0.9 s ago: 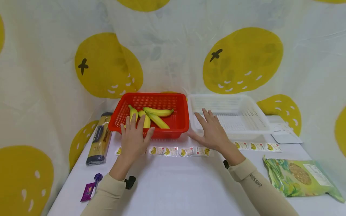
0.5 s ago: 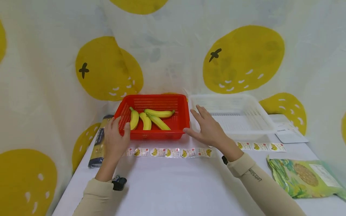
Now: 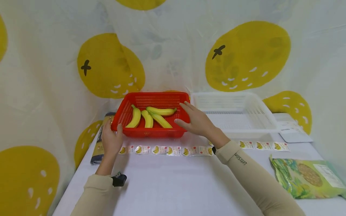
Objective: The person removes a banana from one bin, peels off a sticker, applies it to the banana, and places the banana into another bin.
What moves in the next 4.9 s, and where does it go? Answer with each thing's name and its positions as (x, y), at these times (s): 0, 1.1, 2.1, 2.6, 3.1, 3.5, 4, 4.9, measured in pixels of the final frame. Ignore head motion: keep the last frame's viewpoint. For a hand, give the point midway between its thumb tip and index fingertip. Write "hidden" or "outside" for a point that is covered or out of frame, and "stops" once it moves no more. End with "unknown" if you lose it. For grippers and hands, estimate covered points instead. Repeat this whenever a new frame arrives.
large green-tipped banana: (161, 121) (161, 121) (160, 118) (160, 118) (160, 118) (160, 118) (160, 116) (162, 110)
right hand: (181, 114) (164, 113) (163, 119) (163, 120) (163, 121) (163, 119) (163, 117) (166, 111)

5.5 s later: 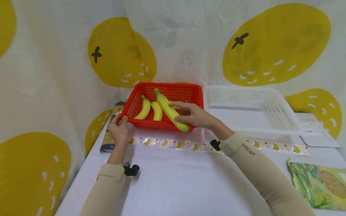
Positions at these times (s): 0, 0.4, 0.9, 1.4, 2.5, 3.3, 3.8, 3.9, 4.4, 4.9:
large green-tipped banana: (171, 111) (174, 127) (180, 145) (188, 161) (189, 169) (190, 169) (188, 170) (188, 171) (186, 179) (186, 179)
left hand: (124, 115) (125, 114) (125, 114) (124, 114) (124, 114) (126, 133) (128, 136) (128, 137) (130, 139) (130, 139)
right hand: (175, 112) (178, 129) (184, 146) (191, 161) (192, 171) (192, 172) (192, 174) (192, 175) (192, 174) (188, 166)

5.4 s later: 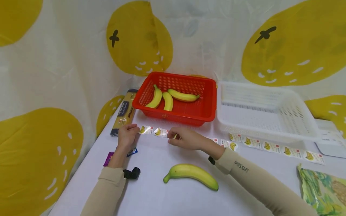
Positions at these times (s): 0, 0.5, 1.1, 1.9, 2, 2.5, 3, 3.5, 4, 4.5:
banana label sticker: (145, 130) (146, 128) (147, 127) (147, 127) (147, 128) (148, 128) (147, 127) (148, 124) (162, 127) (176, 142)
left hand: (141, 127) (142, 125) (144, 124) (139, 124) (142, 124) (145, 125) (145, 123) (145, 122) (143, 120) (142, 119)
right hand: (172, 142) (157, 127) (153, 124) (155, 125) (155, 125) (156, 126) (156, 127) (157, 128) (159, 130) (187, 144)

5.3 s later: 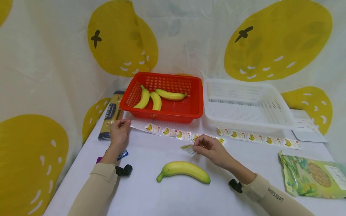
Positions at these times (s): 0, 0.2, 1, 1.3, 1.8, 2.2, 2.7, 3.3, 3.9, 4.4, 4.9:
banana label sticker: (189, 149) (189, 149) (186, 158) (187, 158) (186, 164) (185, 164) (186, 164) (186, 165) (186, 165) (186, 163) (186, 158)
left hand: (131, 121) (130, 120) (182, 155) (183, 158) (181, 165) (180, 166) (181, 164) (182, 166) (184, 168) (184, 166) (183, 160)
right hand: (198, 149) (198, 149) (192, 156) (194, 156) (193, 164) (192, 163) (190, 163) (193, 165) (195, 165) (196, 165) (197, 161)

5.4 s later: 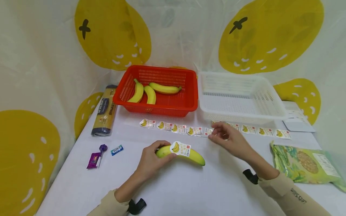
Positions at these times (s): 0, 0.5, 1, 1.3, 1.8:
large green-tipped banana: (181, 152) (179, 153) (177, 153) (183, 148) (216, 101)
banana label sticker: (181, 149) (178, 150) (176, 150) (181, 143) (213, 97)
left hand: (176, 151) (174, 152) (172, 152) (177, 146) (209, 101)
right hand: (214, 133) (287, 100) (289, 110) stops

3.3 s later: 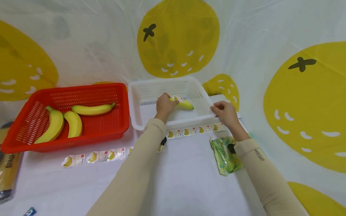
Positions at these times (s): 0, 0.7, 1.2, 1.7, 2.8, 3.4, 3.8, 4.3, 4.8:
large green-tipped banana: (178, 104) (178, 109) stops
banana label sticker: (176, 99) (177, 106) stops
left hand: (177, 100) (175, 101) (153, 116) unknown
right hand: (216, 106) (216, 106) (217, 106) (216, 107) (191, 94) (88, 109) (70, 115) (69, 121) (69, 124)

